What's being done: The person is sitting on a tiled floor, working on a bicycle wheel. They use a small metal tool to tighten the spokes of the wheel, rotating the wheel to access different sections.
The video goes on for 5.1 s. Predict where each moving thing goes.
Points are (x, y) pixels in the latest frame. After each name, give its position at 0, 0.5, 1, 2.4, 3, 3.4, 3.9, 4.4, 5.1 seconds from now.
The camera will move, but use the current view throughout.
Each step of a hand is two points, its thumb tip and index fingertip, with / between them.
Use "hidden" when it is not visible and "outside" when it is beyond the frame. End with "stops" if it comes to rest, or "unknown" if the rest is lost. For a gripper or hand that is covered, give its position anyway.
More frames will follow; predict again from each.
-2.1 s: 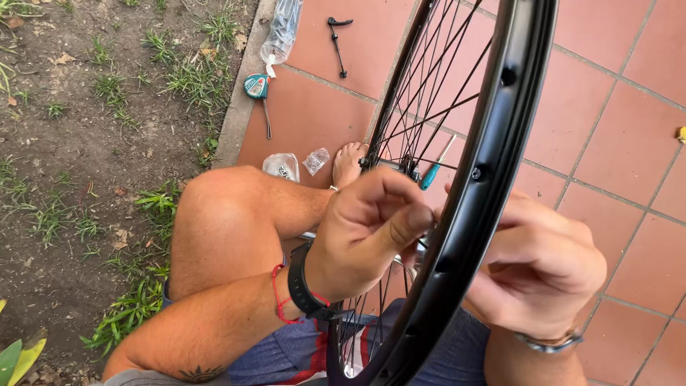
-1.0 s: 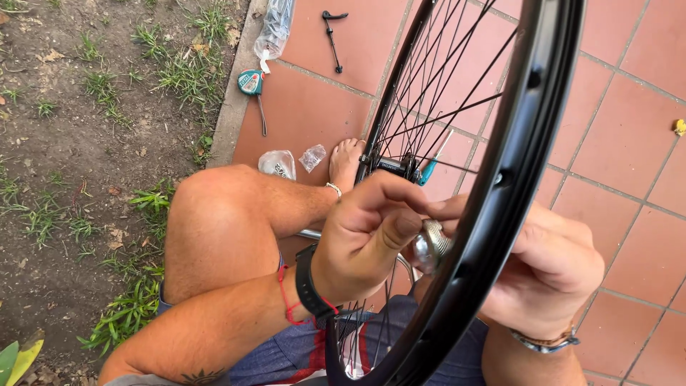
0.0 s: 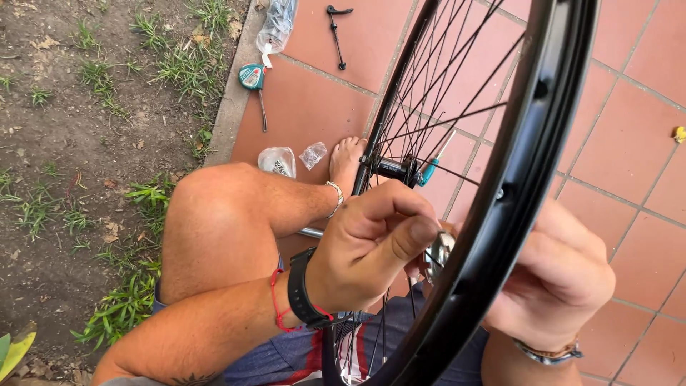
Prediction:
black bicycle wheel: (397, 169) (400, 175) (413, 174) (471, 179) (459, 187) (433, 176) (406, 168) (400, 169) (412, 173)
round silver spoke wrench: (439, 255) (448, 257) (468, 261) (450, 253) (460, 255) (453, 253) (434, 262) (429, 266) (461, 249)
left hand: (429, 226)/(427, 231) (434, 243)/(474, 226) (440, 248)/(471, 225) (432, 238)/(453, 235) (431, 234)/(463, 233) (434, 229)/(444, 218) (437, 225)/(437, 218) (445, 225)/(442, 225) (440, 234)/(465, 229)
right hand: (454, 269)/(469, 251) (428, 288)/(466, 256) (422, 282)/(473, 241) (457, 286)/(501, 271) (507, 285)/(539, 272) (465, 294)/(516, 285) (460, 293)/(485, 290) (412, 302)/(464, 290) (425, 248)/(503, 256)

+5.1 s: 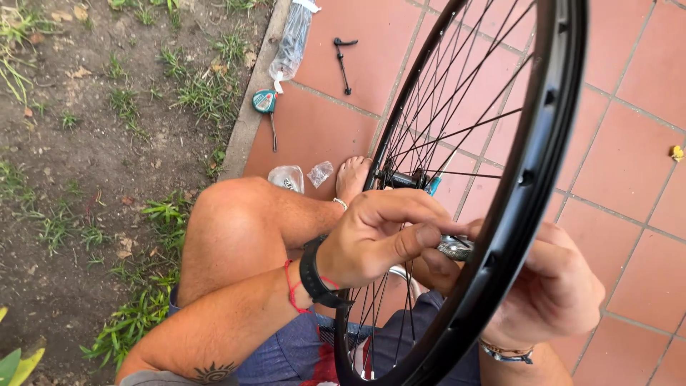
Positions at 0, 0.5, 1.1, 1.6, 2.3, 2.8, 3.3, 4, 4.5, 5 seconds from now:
black bicycle wheel: (409, 180) (420, 179) (428, 150) (490, 166) (471, 180) (451, 188) (442, 184) (431, 184) stops
round silver spoke wrench: (456, 248) (449, 251) (475, 209) (481, 199) (474, 233) (466, 237) (461, 230) (459, 217) (463, 243) (449, 231)
left hand: (436, 233)/(458, 229) (434, 253)/(444, 227) (356, 261)/(382, 156) (469, 361)/(475, 269) outside/(486, 327) (447, 384)/(452, 316) (447, 372)/(464, 307) (436, 368)/(445, 312) outside/(440, 324) (438, 378)/(440, 313)
right hand: (423, 249)/(494, 254) (440, 272)/(485, 246) (477, 230)/(486, 199) (469, 224)/(502, 174) (455, 264)/(472, 216) (491, 281)/(475, 209) (452, 248)/(471, 206) (493, 251)/(488, 254) (479, 274)/(465, 251) (493, 252)/(481, 243)

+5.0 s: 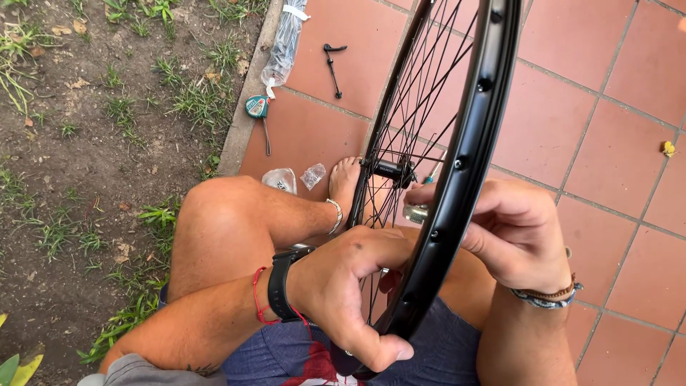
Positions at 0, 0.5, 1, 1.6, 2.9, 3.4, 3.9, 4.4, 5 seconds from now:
black bicycle wheel: (393, 172) (416, 166) (423, 168) (395, 172) (429, 157) (426, 168) (373, 181) (350, 186) (358, 184)
round silver spoke wrench: (416, 212) (417, 223) (419, 233) (405, 206) (435, 218) (426, 218) (419, 218) (418, 234) (406, 220)
left hand: (405, 349)/(407, 289) (422, 309)/(426, 289) (436, 341)/(415, 309) (413, 316)/(394, 292) (427, 318)/(402, 300) (421, 330)/(401, 312) (408, 335)/(379, 310) (400, 343)/(409, 321) (400, 330)/(375, 305)
right hand: (456, 230)/(446, 222) (441, 224)/(445, 219) (439, 243)/(419, 229) (455, 236)/(448, 224) (430, 227)/(433, 194) (444, 258)/(421, 221) (443, 246)/(450, 226) (415, 261)/(420, 236) (443, 235)/(443, 243)

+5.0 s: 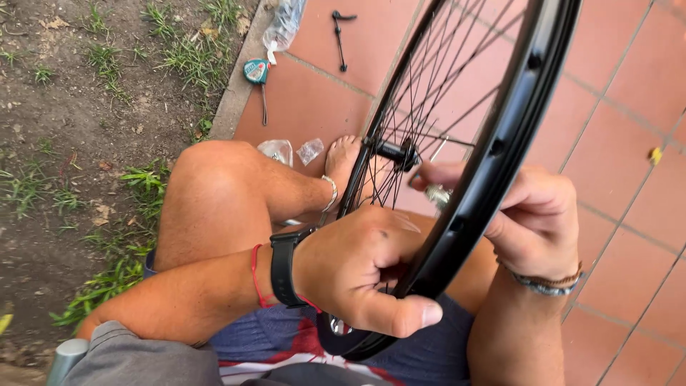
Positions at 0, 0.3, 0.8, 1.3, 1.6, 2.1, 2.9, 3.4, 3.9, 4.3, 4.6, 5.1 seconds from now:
black bicycle wheel: (394, 152) (427, 152) (418, 157) (400, 154) (456, 151) (468, 170) (423, 147) (423, 145) (412, 146) (420, 140) (431, 146) (432, 132)
round silver spoke wrench: (437, 196) (433, 220) (453, 220) (459, 192) hidden hidden (458, 215) (469, 203) (461, 212) (504, 200) (500, 195) (490, 183)
left hand: (432, 310)/(401, 283) (443, 318)/(416, 290) (453, 337)/(423, 296) (453, 332)/(419, 279) (469, 314)/(452, 267) (457, 337)/(441, 282) (447, 352)/(413, 296) (463, 344)/(448, 287) (452, 341)/(409, 290) (442, 350)/(394, 280) (435, 359)/(424, 288) (444, 287)/(439, 284)
right hand: (479, 215)/(475, 223) (456, 236)/(514, 189) (440, 258)/(437, 239) (491, 215)/(494, 221) (458, 208)/(476, 141) (471, 215)/(456, 195) (466, 237)/(474, 213) (445, 180)/(489, 222) (465, 235)/(485, 215) (487, 233)/(518, 180) (484, 224)/(504, 186) (456, 212)/(529, 196)

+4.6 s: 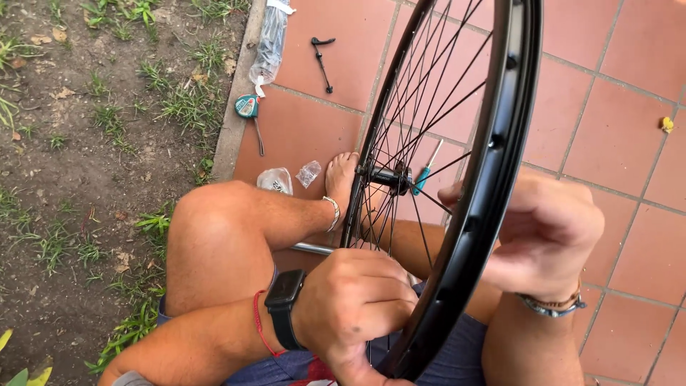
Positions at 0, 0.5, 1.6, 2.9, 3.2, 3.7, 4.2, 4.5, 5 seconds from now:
black bicycle wheel: (391, 179) (394, 164) (418, 204) (387, 168) (387, 169) (409, 178) (407, 178) (402, 176) (381, 177)
round silver spoke wrench: (468, 215) (452, 207) hidden (405, 209) (400, 209) (393, 209) (396, 220) (409, 218) (403, 210)
left hand: outside/(406, 316) (417, 317)/(421, 310) (383, 221)/(405, 201) (388, 218)/(403, 193) (368, 188)/(374, 198) (383, 205)/(397, 191) (398, 223)/(417, 192) (400, 214)/(415, 219) (390, 209)/(395, 226)
right hand: (452, 248)/(470, 206) (424, 240)/(492, 215) (414, 201)/(434, 192) (403, 233)/(443, 211) (408, 222)/(430, 202) (421, 220)/(417, 198) (426, 239)/(445, 233) (434, 252)/(411, 210) (439, 269)/(445, 242)

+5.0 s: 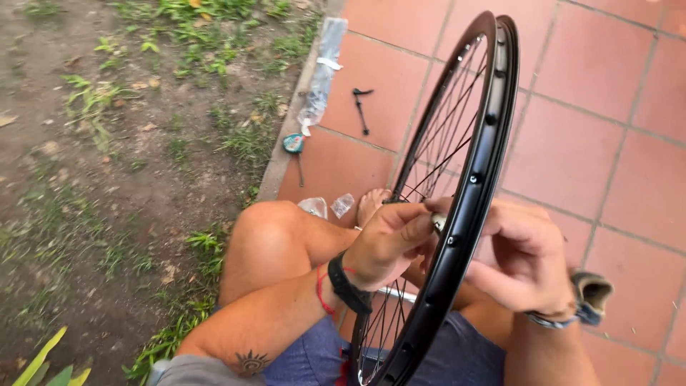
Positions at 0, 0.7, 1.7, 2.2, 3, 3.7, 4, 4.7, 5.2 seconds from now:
black bicycle wheel: (421, 195) (422, 197) (418, 194) (407, 185) (409, 186) (444, 206) (457, 217) (412, 186) (395, 181)
left hand: (427, 222)/(430, 240) (419, 212)/(460, 215) (421, 210)/(428, 240) (420, 228)/(455, 230) (414, 222)/(449, 222) (414, 230)/(432, 201) (439, 216)/(456, 219) (428, 209)/(446, 228) (428, 212)/(439, 229)
right hand: (467, 266)/(473, 250) (446, 252)/(443, 229) (441, 246)/(439, 222) (426, 254)/(471, 243) (423, 249)/(469, 242) (448, 215)/(460, 213) (473, 236)/(467, 210) (450, 246)/(466, 246) (442, 256)/(451, 215)

